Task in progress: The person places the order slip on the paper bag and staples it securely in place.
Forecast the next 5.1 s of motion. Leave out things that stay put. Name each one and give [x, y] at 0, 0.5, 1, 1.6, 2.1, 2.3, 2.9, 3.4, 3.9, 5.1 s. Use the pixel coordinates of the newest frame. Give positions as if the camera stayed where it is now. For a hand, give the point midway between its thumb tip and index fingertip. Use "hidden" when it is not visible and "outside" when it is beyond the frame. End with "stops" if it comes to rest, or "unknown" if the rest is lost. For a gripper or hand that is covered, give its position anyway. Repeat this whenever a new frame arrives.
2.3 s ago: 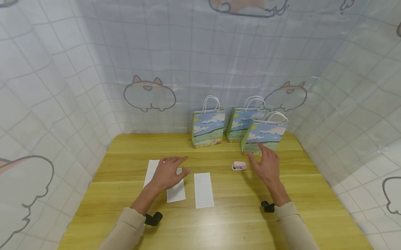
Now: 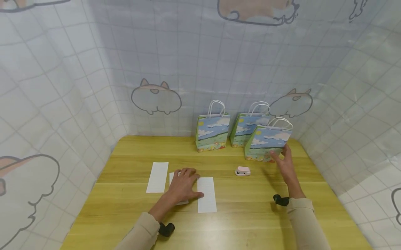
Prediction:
landscape-print paper gift bag: [268, 143] [268, 144] [267, 145] [267, 146] [262, 147] [261, 147] [258, 148] [254, 149] [251, 151] [244, 151]
right hand: [275, 147] [277, 149] [276, 148] [277, 150] [275, 148] [275, 149] [272, 149] [268, 150] [264, 150] [257, 150]

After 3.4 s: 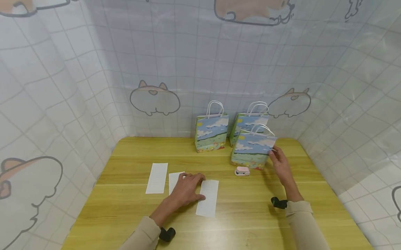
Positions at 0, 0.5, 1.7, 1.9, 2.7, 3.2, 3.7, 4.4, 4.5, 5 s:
landscape-print paper gift bag: [253, 149] [250, 151] [243, 151] [241, 151] [235, 152] [228, 152] [221, 153] [214, 154] [213, 154] [208, 156]
white paper order slip: [207, 198] [208, 198] [208, 196] [208, 196] [207, 192] [208, 186] [207, 183] [206, 175] [206, 174] [206, 169]
left hand: [200, 191] [202, 190] [203, 185] [203, 183] [202, 180] [200, 175] [198, 173] [197, 169] [196, 168] [193, 167]
right hand: [267, 149] [262, 150] [256, 150] [254, 150] [248, 150] [241, 150] [233, 150] [226, 150] [225, 150] [220, 152]

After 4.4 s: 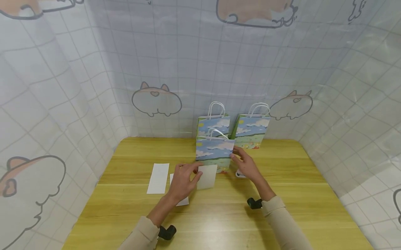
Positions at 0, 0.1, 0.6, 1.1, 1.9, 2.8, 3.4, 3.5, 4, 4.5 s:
landscape-print paper gift bag: [215, 155] [214, 155] [209, 157] [206, 158] [203, 160] [203, 161] stops
white paper order slip: [207, 176] [207, 176] [207, 171] [208, 167] [199, 159] [200, 159] [201, 159] stops
left hand: [198, 170] [197, 169] [194, 168] [193, 165] [191, 153] [188, 151] [189, 152] [190, 152] [189, 150] [193, 148]
right hand: [227, 152] [226, 152] [221, 153] [219, 154] [215, 155] [213, 156] [209, 148] stops

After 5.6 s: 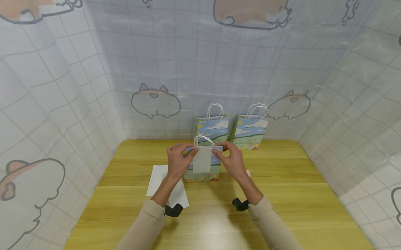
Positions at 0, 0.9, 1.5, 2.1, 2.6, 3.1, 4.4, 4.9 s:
small pink and white stapler: [247, 173] [247, 173] [241, 173] [241, 173] [243, 175] [243, 176] [239, 151] [233, 143]
right hand: [210, 149] [234, 165] [233, 171] [235, 171] [236, 177] [236, 177] [230, 153] [223, 143]

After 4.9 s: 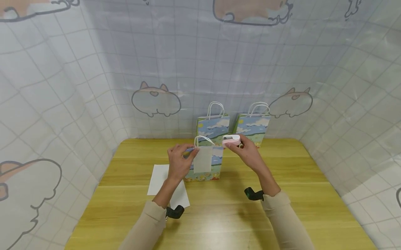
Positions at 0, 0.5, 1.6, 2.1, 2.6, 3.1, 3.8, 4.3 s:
small pink and white stapler: [232, 140] [217, 137] [204, 145] stops
right hand: [223, 142] [210, 142] [195, 147] stops

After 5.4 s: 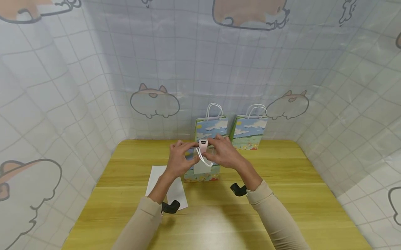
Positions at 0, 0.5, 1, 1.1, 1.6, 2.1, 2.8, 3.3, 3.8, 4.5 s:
small pink and white stapler: [203, 146] [203, 146] [203, 146] [203, 146] [205, 147] [206, 148] [207, 149] [207, 149] [208, 147] [216, 143]
left hand: [195, 151] [196, 151] [196, 152] [196, 152] [196, 153] [198, 154] [199, 155] [198, 153] [195, 154] [191, 162]
right hand: [197, 151] [196, 151] [197, 152] [197, 152] [197, 154] [198, 155] [200, 156] [200, 154] [200, 154] [212, 151]

